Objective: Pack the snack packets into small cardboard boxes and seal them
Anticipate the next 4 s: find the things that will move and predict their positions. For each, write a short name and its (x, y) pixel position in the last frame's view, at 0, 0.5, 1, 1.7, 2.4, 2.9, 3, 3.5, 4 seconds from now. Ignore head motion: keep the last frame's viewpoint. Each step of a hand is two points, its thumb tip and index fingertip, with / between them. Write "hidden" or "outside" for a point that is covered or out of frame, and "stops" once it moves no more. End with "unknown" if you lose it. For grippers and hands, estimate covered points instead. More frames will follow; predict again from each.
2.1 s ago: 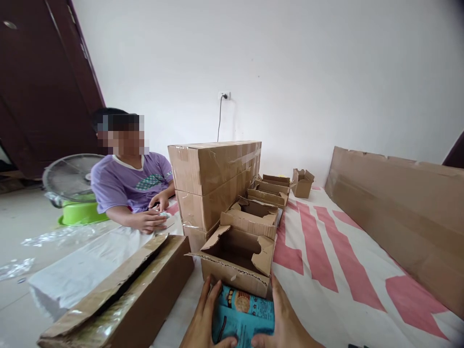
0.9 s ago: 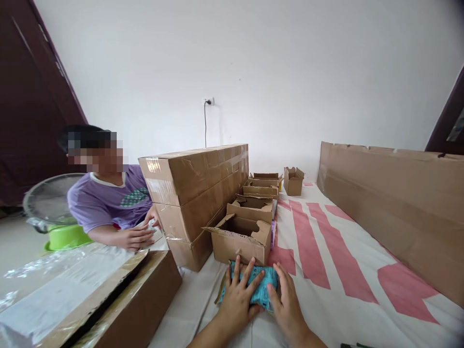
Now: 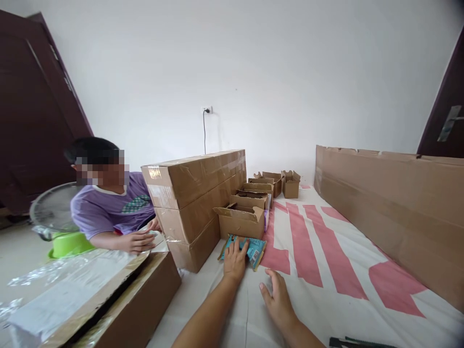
small taped cardboard box: (123, 304) (123, 304) (123, 304) (131, 333) (234, 305) (235, 300) (231, 299) (229, 299) (248, 305)
left hand: (241, 252)/(248, 240) (243, 294)/(239, 270) outside outside outside/(203, 301) outside/(204, 318) outside/(203, 319) outside/(207, 321) outside/(212, 329)
right hand: (264, 283)/(265, 271) (265, 283)/(263, 278) (262, 289)/(260, 285) (255, 313)/(255, 294) outside outside outside outside outside

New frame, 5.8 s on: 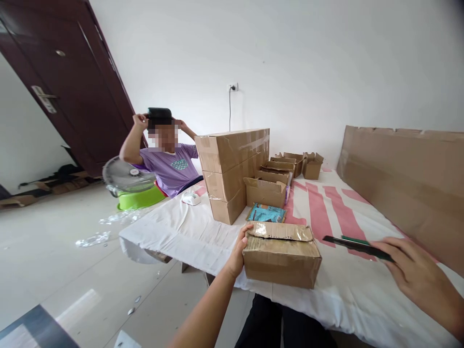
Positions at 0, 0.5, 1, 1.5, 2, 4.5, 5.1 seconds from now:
green utility knife: (359, 247) (371, 288) (370, 289) (371, 287) (382, 303) stops
left hand: (246, 237)/(253, 226) (248, 241)/(247, 237) (258, 235)/(257, 237) (265, 244)/(255, 241) (262, 242)/(260, 237) (277, 272)/(276, 258) (279, 276)/(275, 263)
right hand: (384, 260)/(368, 246) (379, 301)/(378, 289) (380, 301)/(378, 289) (380, 299)/(378, 289) (315, 254)/(313, 242) (336, 302)/(329, 300) (316, 290)/(315, 294)

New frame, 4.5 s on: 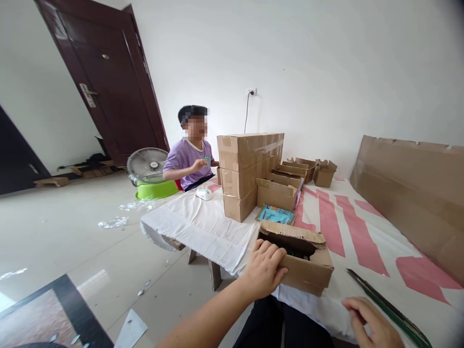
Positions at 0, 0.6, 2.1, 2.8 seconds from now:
left hand: (287, 271)/(286, 257) (288, 274)/(285, 262) (279, 245)/(278, 228) (272, 246)/(279, 226)
right hand: (345, 308)/(337, 305) (324, 295)/(323, 299) (346, 261)/(342, 259) (330, 252)/(331, 255)

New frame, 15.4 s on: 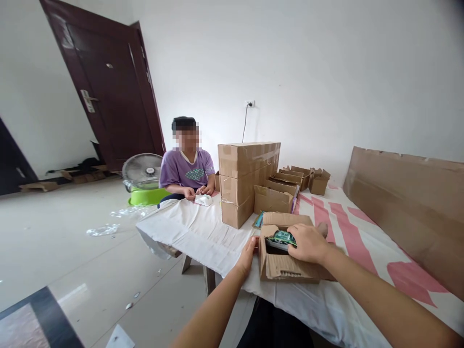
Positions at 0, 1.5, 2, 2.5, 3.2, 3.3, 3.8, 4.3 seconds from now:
small taped cardboard box: (289, 251) (293, 249) (267, 233) stops
green and white snack packet: (283, 241) (288, 298) (288, 298) (287, 299) (290, 300) (290, 299) (287, 294) (288, 294)
left hand: (256, 236)/(264, 237) (273, 273)/(258, 234) (250, 244)/(245, 225) (259, 263)/(259, 259) (286, 286)/(284, 284) (287, 280)/(285, 283) (285, 270)/(284, 276) (285, 270)/(284, 276)
right hand: (292, 245)/(289, 237) (297, 303)/(294, 289) unknown

